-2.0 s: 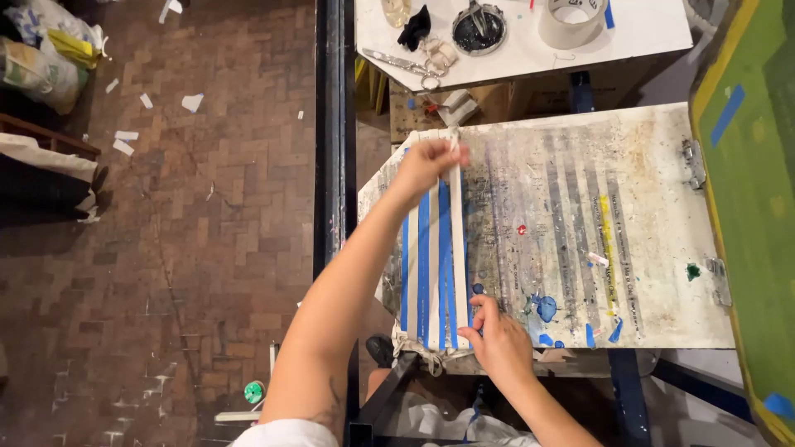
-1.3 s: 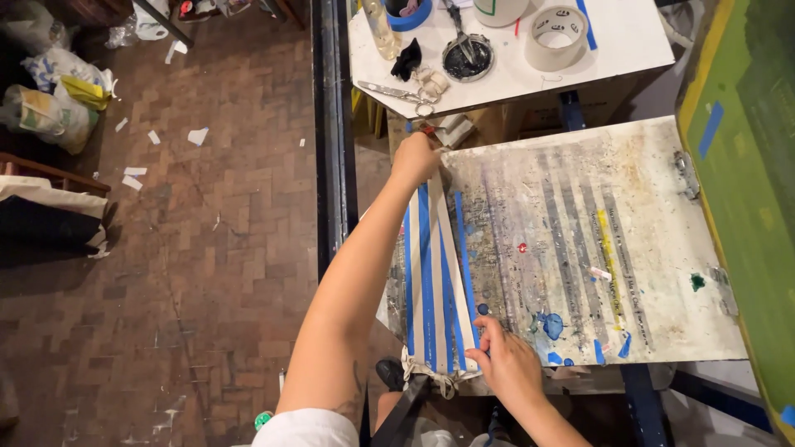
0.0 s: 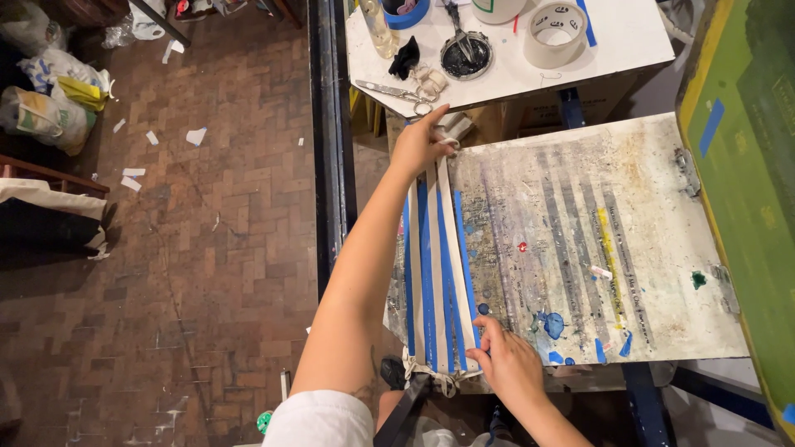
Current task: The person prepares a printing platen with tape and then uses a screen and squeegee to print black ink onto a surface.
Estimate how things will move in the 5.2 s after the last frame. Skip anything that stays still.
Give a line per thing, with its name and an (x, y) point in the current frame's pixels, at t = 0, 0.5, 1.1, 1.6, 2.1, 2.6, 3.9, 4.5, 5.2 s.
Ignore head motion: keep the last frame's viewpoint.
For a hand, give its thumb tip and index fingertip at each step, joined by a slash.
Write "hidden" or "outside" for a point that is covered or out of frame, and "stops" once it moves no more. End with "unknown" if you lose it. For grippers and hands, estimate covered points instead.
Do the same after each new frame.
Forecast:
left hand: (450, 151)/(447, 105) (453, 152)/(447, 115) (458, 151)/(440, 154) (450, 214)/(436, 167) (450, 231)/(439, 172) (445, 227)/(456, 161) (457, 245)/(451, 153) (466, 269)/(429, 221) (491, 333)/(442, 270)
right hand: (468, 355)/(477, 325) (467, 356)/(471, 319) (469, 354)/(468, 309) (465, 355)/(465, 307) (458, 361)/(457, 283) (466, 364)/(464, 286) (472, 379)/(464, 339) (472, 389)/(461, 353) (486, 313)/(481, 293)

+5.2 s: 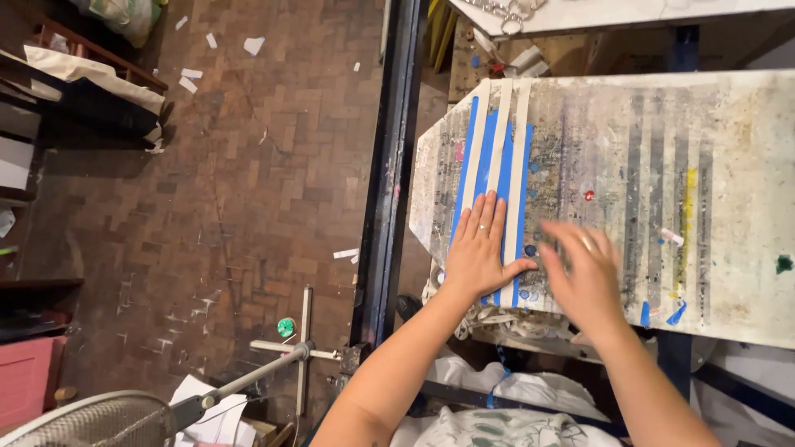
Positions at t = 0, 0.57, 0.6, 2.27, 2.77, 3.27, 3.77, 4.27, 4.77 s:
green mesh printing screen in metal frame: outside outside outside outside outside outside outside (569, 235) (541, 271)
left hand: (540, 271)/(502, 201) (539, 271)/(502, 203) (539, 271)/(503, 203) (450, 287)/(449, 284) (459, 285)/(459, 291) (458, 282)/(455, 284) (444, 293)/(424, 275) (284, 377)/(261, 350) (385, 345)/(389, 333)
right hand: (542, 247)/(540, 228) (486, 151)/(495, 126) (484, 150)/(493, 122) unknown

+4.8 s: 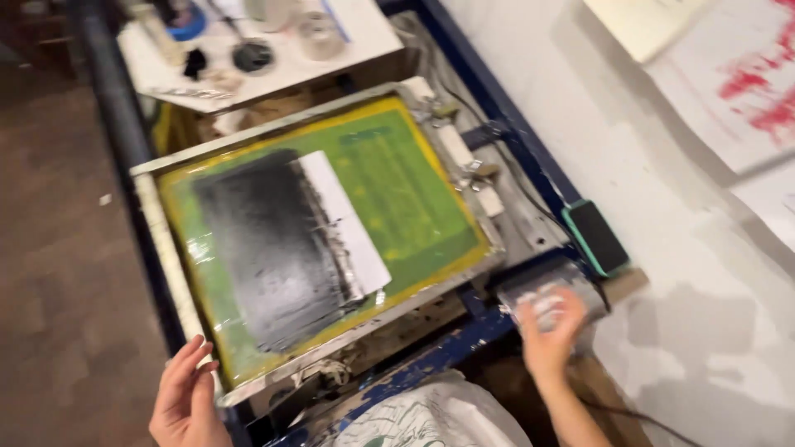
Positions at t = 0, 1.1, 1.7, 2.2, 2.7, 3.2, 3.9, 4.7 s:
green mesh printing screen in metal frame: (320, 242) (323, 211) stops
metal-handled squeegee: (549, 296) (216, 143) (244, 162) (270, 248) (299, 294) (236, 163) (240, 195) (297, 306)
left hand: (208, 367)/(205, 352) (202, 158)/(166, 110) (231, 170)/(232, 163) (261, 262)/(258, 255) (287, 308)/(285, 301) (223, 175)/(221, 174) (230, 210)/(227, 207) (290, 319)/(286, 314)
right hand: (522, 310)/(549, 301) (236, 157)/(239, 142) (250, 180)/(249, 154) (283, 267)/(288, 240) (312, 311)/(315, 283) (244, 184)/(245, 156) (259, 214)/(257, 189) (311, 321)/(311, 295)

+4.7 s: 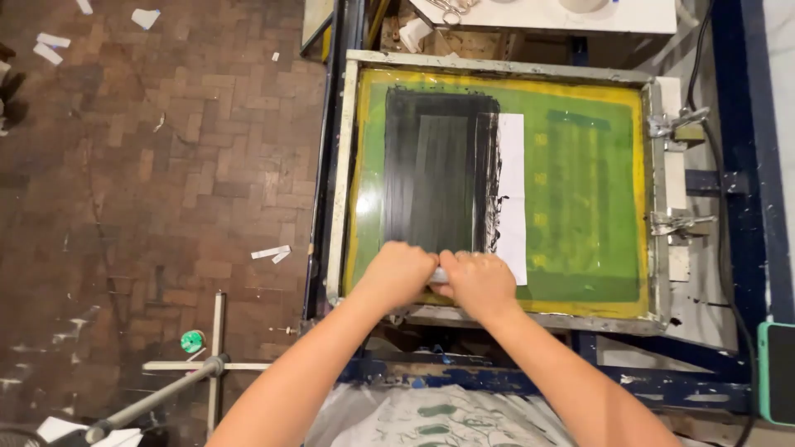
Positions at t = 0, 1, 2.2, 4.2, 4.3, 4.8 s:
green mesh printing screen in metal frame: (497, 192) (486, 200) (485, 199) hidden hidden (673, 266)
metal-handled squeegee: (439, 274) (449, 82) (429, 255) hidden hidden hidden
left hand: (423, 280)/(421, 273) (359, 336)/(376, 318) (367, 339)/(366, 312) outside/(600, 405) unknown
right hand: (438, 292)/(453, 269) (442, 104)/(474, 88) (431, 274)/(461, 247) unknown

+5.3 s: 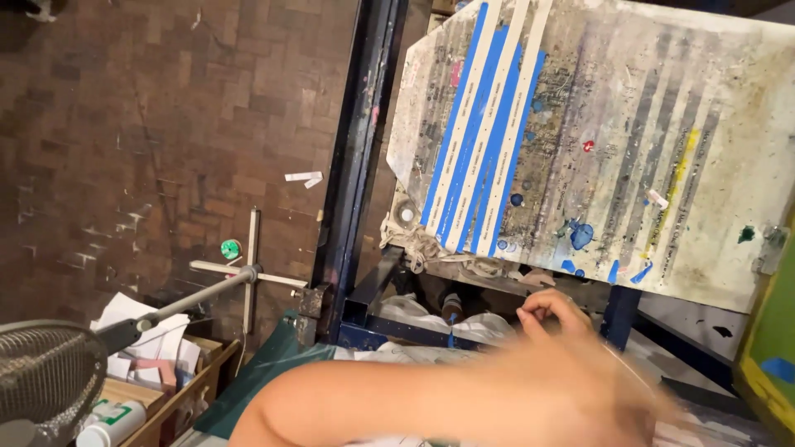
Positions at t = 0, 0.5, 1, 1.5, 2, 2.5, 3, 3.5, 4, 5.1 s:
cream fabric ribbon: (465, 118) (457, 119) (462, 117) (462, 121) (432, 199) (436, 193) (431, 198) stops
left hand: (386, 363)/(399, 379) (420, 236)/(422, 250) (428, 236)/(431, 238) (402, 276)/(397, 258) (418, 239)/(428, 236) (420, 245)/(427, 245) (416, 257)/(421, 259) (416, 260)/(422, 261) (415, 260)/(421, 262) (415, 234)/(415, 221)
right hand: (521, 312)/(522, 311) (501, 317)/(500, 314) (478, 213)/(455, 208) (462, 119)/(456, 116) (430, 227)/(434, 213) (436, 216)/(441, 204) (432, 226)/(437, 214) stops

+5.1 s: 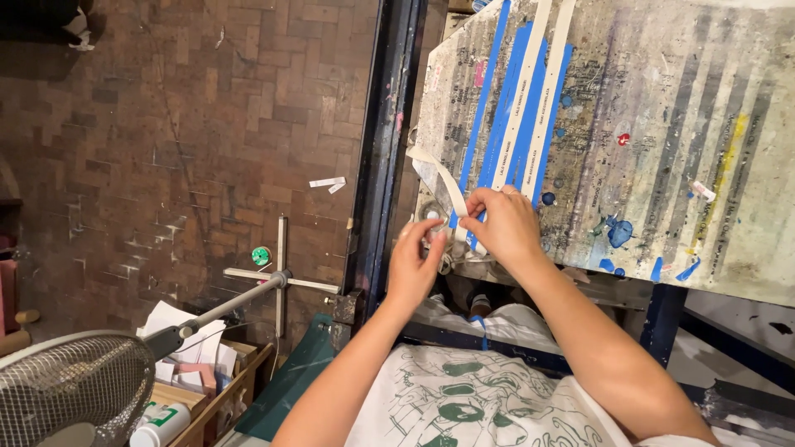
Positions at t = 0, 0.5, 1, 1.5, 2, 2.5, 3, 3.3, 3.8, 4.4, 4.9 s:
cream fabric ribbon: (457, 201) (480, 114) (461, 86) (464, 113) (494, 138) (505, 121) (483, 114) (498, 107) stops
left hand: (445, 236)/(445, 222) outside outside (478, 215)/(467, 198) (528, 134)/(524, 149) (503, 69)/(466, 60) (506, 93)/(503, 107) outside (521, 6)/outside (525, 11)/outside (529, 50)/(519, 19)
right hand: (463, 224)/(470, 216) (466, 221)/(473, 216) (461, 227)/(469, 213) (473, 224)/(473, 214) (465, 223)/(490, 179) (463, 223)/(479, 218) (457, 219)/(497, 168) (465, 225)/(500, 163) (467, 225)/(481, 175) stops

